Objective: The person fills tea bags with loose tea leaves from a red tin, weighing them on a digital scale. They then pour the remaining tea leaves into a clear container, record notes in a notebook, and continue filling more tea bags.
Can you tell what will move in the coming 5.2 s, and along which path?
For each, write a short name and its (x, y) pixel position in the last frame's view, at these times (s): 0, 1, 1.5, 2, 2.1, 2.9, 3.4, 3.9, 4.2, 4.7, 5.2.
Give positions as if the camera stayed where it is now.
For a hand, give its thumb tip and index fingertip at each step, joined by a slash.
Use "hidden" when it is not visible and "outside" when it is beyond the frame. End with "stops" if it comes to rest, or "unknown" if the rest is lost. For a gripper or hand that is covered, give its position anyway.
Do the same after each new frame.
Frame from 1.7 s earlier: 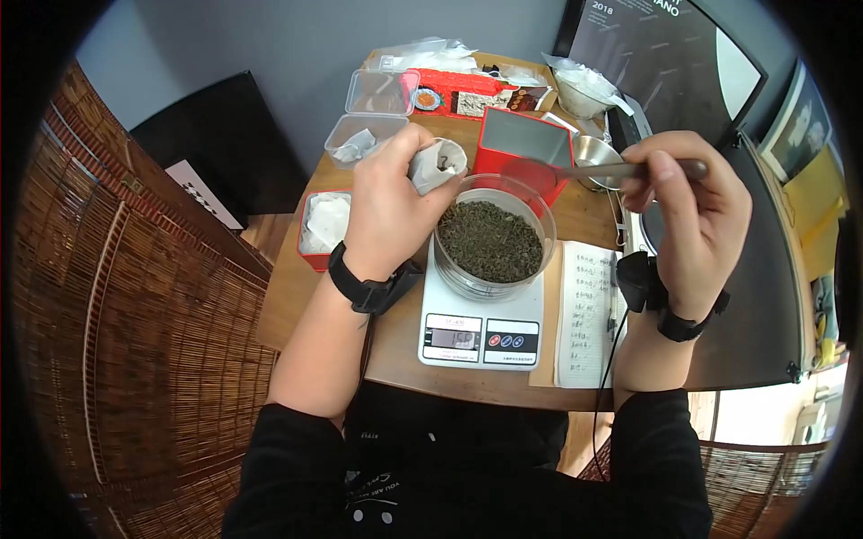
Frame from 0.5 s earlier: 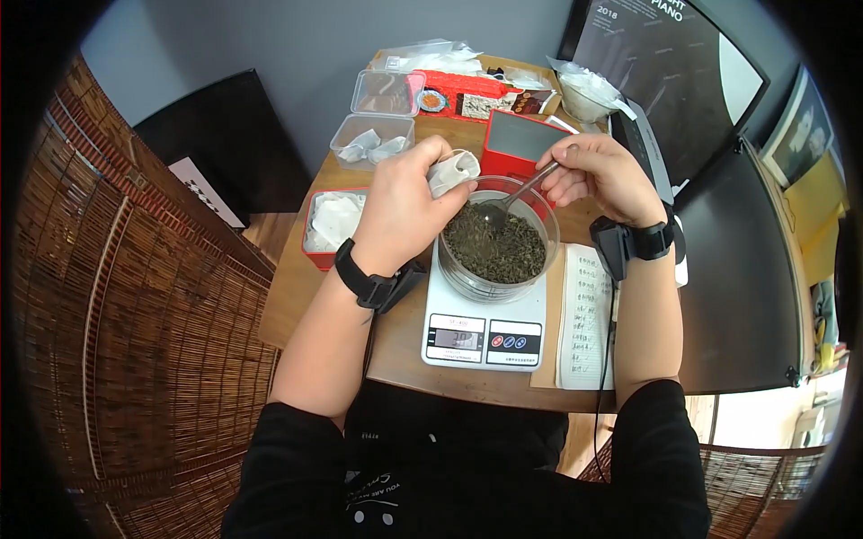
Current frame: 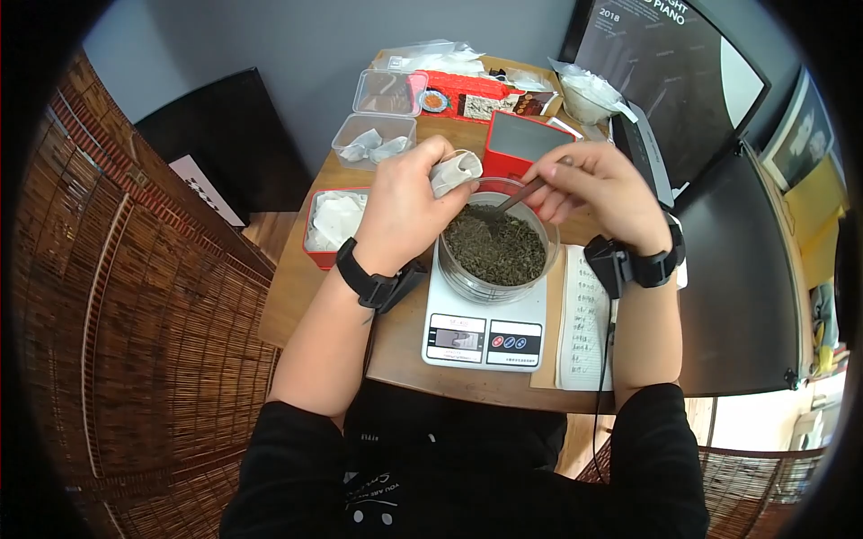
metal spoon: (520, 195) (536, 186) (556, 149) (560, 155) (561, 156) (579, 155) (586, 160) (571, 171) (573, 175) (570, 175) (604, 162)
left hand: (472, 184)/(451, 170) (470, 181)/(447, 165) (470, 184)/(449, 165) (458, 184)/(447, 164) (458, 185)/(446, 165) (478, 193)/(462, 160) (479, 186)/(464, 160) (483, 188)/(467, 162) (485, 188)/(470, 164) (485, 194)/(475, 169) (470, 185)/(466, 159)
right hand: (543, 163)/(526, 181) (573, 141)/(553, 156) (609, 116)/(582, 125) (610, 127)/(582, 135) (611, 127)/(585, 135) (627, 148)/(602, 135) (639, 161)/(620, 147) (630, 176)/(607, 156) (632, 180)/(608, 164) (617, 183)/(596, 167) (681, 162)/(652, 156)

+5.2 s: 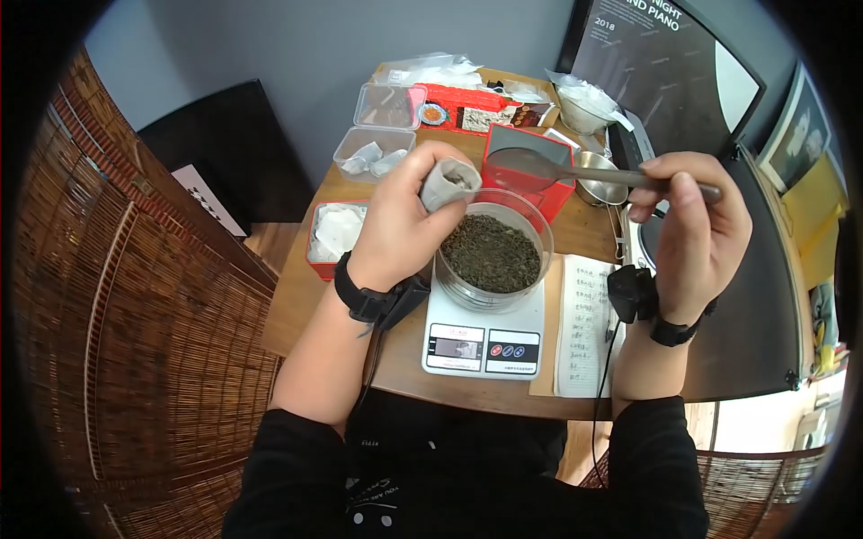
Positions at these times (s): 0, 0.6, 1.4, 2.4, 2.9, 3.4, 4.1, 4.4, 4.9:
metal spoon: (593, 174) (523, 203) (550, 159) (528, 210) (517, 201) (540, 183) (547, 170) (548, 189) (561, 180)
left hand: (467, 198)/(463, 172) (475, 195)/(458, 171) (473, 204)/(464, 178) (476, 204)/(460, 189) (476, 202)/(458, 189) (470, 197)/(452, 183) (472, 204)/(458, 183) (475, 207)/(463, 186) (470, 190)/(464, 175)
right hand: (669, 171)/(641, 166) (545, 167)/(535, 185) (605, 130)/(578, 138) (545, 178)/(542, 197) (545, 156)/(531, 177) (579, 140)/(560, 156) (594, 150)/(568, 154) (599, 183)/(582, 178) (631, 194)/(602, 169)

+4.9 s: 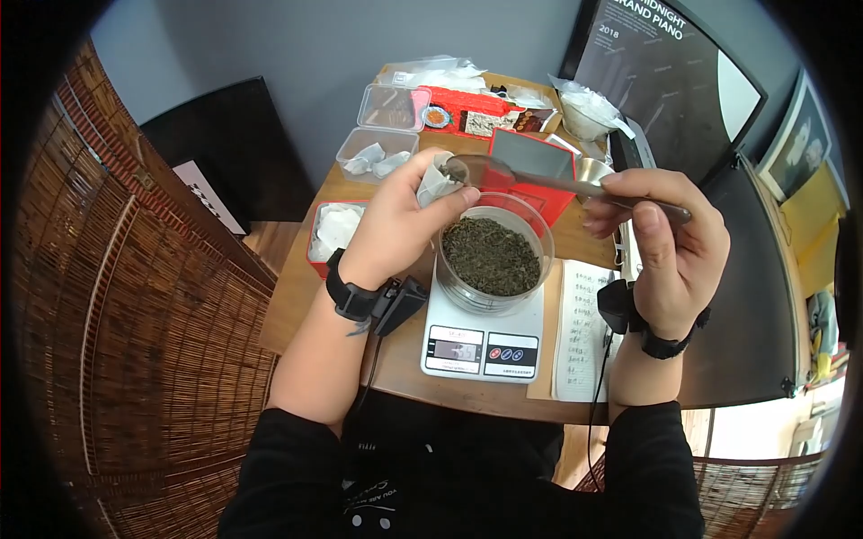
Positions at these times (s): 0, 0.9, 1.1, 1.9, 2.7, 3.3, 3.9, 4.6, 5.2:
metal spoon: (566, 186) (541, 203) (593, 181) (531, 225) (555, 168) (577, 202) (519, 210) (555, 166) (563, 189)
white drawstring tea bag: (440, 179) (449, 200) (448, 194) (424, 165) (456, 194) (448, 183) (454, 188) stops
left hand: (474, 194)/(469, 179) (478, 221)/(471, 192) (458, 213)/(464, 179) (466, 180)/(447, 168) (470, 206)/(469, 179) (467, 197)/(458, 178) stops
right hand: (635, 201)/(606, 176) (598, 208)/(580, 189) (657, 189)/(634, 182) (545, 200)/(539, 216) (617, 144)/(589, 148) (617, 167)/(602, 179) (551, 168)/(538, 185) (607, 146)/(580, 147) (604, 182)/(591, 179)

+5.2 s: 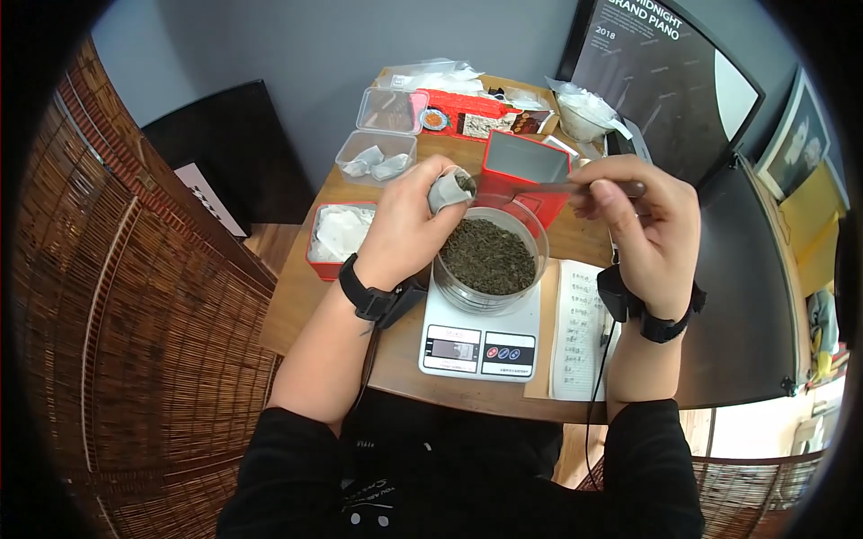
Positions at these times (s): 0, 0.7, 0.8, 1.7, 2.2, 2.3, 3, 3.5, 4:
metal spoon: (553, 187) (509, 289) stops
white drawstring tea bag: (449, 191) (441, 163) (467, 177) (492, 214) (522, 223) (522, 223) (523, 209) (504, 206) (516, 215)
left hand: (465, 199)/(456, 184) (456, 188)/(444, 147) (474, 202)/(462, 161) (465, 194)/(462, 192) (465, 194)/(473, 195) (462, 193)/(470, 194) (472, 210)/(474, 207) (489, 229)/(478, 191) (479, 214)/(480, 205)
right hand: (594, 180)/(582, 178) (529, 288)/(525, 243) (519, 259)/(521, 198) (509, 225)/(500, 190) (504, 220)/(516, 200) (499, 220)/(521, 200) (514, 218)/(513, 191) (500, 222)/(499, 182) (510, 223)/(508, 206)

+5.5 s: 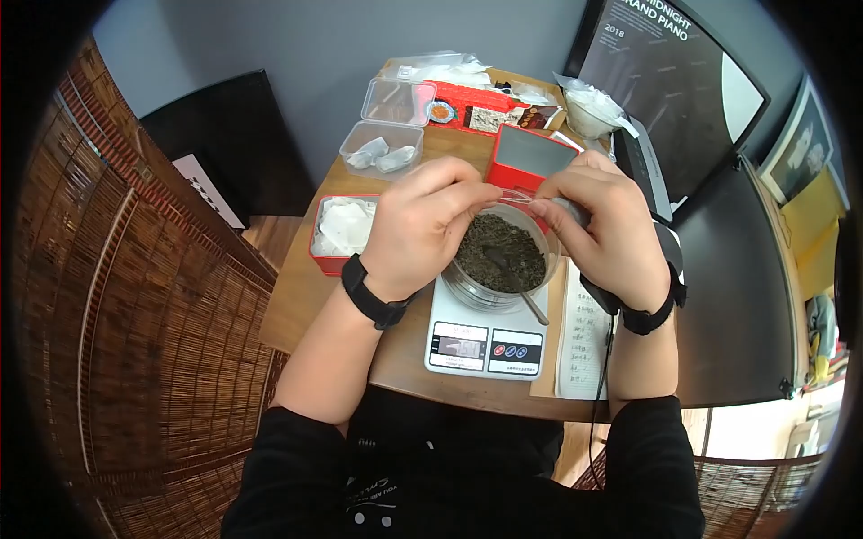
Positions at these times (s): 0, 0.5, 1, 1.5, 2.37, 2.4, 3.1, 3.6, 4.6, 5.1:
metal spoon: (519, 287) (519, 287) (519, 287) (519, 287) (561, 233) (565, 228) (599, 176) (569, 177) (565, 202) (562, 201)
white drawstring tea bag: (562, 212) (561, 210) (399, 135) (397, 149) stops
white drawstring tea bag: hidden hidden hidden hidden (395, 182) (405, 172) (474, 183) (477, 181) (465, 191) (473, 198)
left hand: (480, 203)/(492, 191) (465, 174)/(462, 167) (377, 88)/(376, 92) (370, 116)/(365, 117) (376, 181)/(371, 166) (392, 177)/(384, 163) (481, 194)/(477, 163) (488, 195)/(489, 155) (490, 204)/(476, 165) (494, 203)/(483, 178)
right hand: (535, 208)/(545, 204) (538, 217)/(545, 196) (573, 243)/(571, 208) (567, 310)/(539, 287) (557, 238)/(556, 229) (562, 231)/(561, 223) (614, 177)/(613, 160) (599, 178)/(591, 161) (571, 211)/(578, 193) (577, 201)/(580, 186)

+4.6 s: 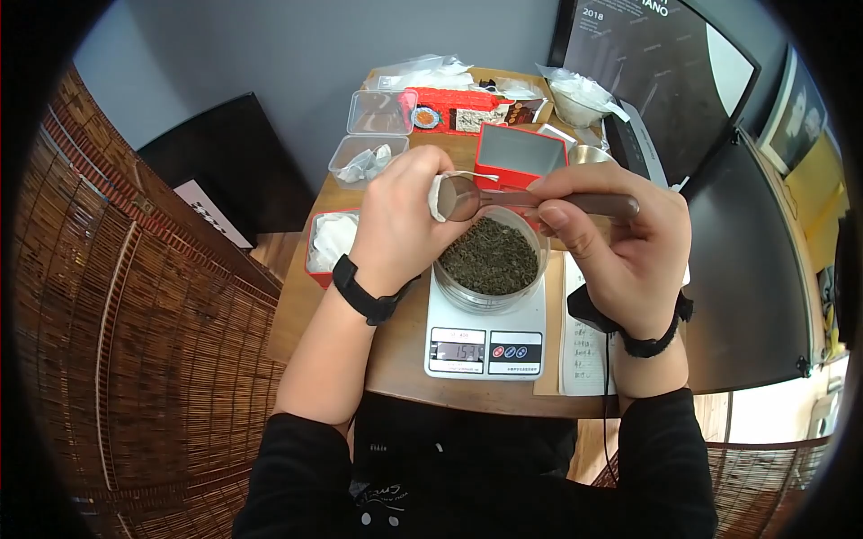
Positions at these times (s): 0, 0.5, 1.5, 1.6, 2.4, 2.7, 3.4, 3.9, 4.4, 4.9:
metal spoon: (529, 199) (528, 198) (558, 205) (525, 206) (539, 203) (515, 218) (562, 179) (552, 188) (521, 221) (553, 188)
right hand: (534, 208)/(542, 188) (542, 196)/(545, 180) (571, 188)/(571, 187) (532, 194)/(535, 194) (556, 196)/(554, 194) (526, 197)/(525, 201) (599, 168)/(584, 167) (579, 185)/(571, 184) (531, 200)/(524, 211) (595, 157)/(570, 168)

